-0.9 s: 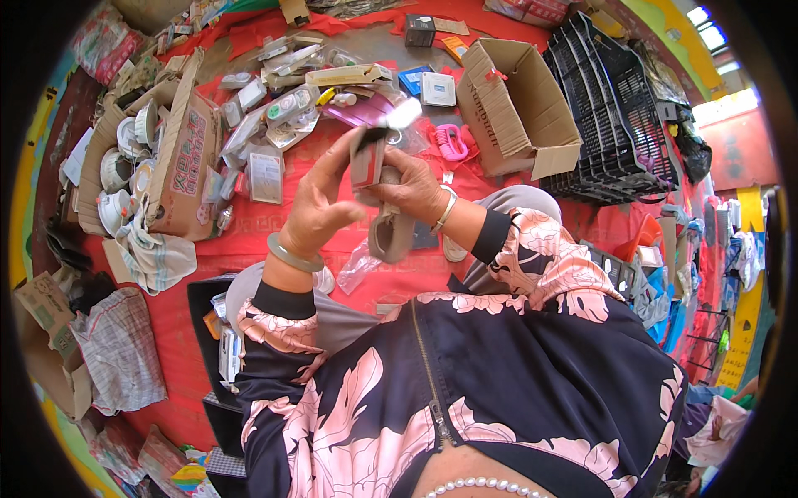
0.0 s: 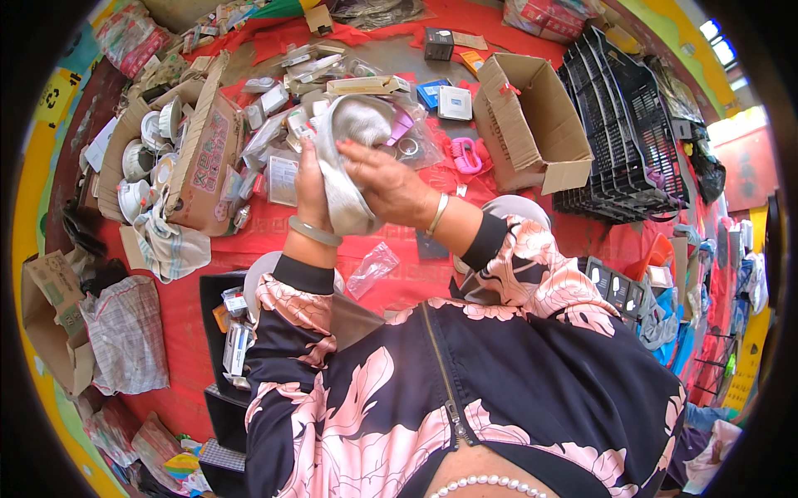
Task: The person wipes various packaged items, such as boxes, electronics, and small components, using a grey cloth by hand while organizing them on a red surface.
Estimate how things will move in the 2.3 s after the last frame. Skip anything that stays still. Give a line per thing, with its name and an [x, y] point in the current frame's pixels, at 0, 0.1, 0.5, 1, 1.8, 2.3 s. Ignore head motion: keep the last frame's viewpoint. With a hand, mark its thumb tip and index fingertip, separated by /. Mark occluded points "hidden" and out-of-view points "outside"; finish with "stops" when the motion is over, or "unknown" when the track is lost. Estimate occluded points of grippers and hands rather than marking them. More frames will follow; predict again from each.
grey cloth: [348, 159] [346, 174] [362, 204] [410, 106] [362, 153] [337, 134]
small white and red product box: [310, 135] [303, 133] [335, 126] [358, 143] [314, 136] hidden
left hand: [301, 140]/[336, 128] [282, 136]/[322, 125] [313, 132]/[353, 118] [355, 141]/[367, 133] [296, 140]/[320, 131] [324, 135]/[349, 114]
right hand: [358, 190]/[340, 165] [362, 203]/[340, 185] [364, 173]/[352, 134] [425, 87]/[428, 71] [345, 203]/[327, 195] [336, 144]/[328, 116]

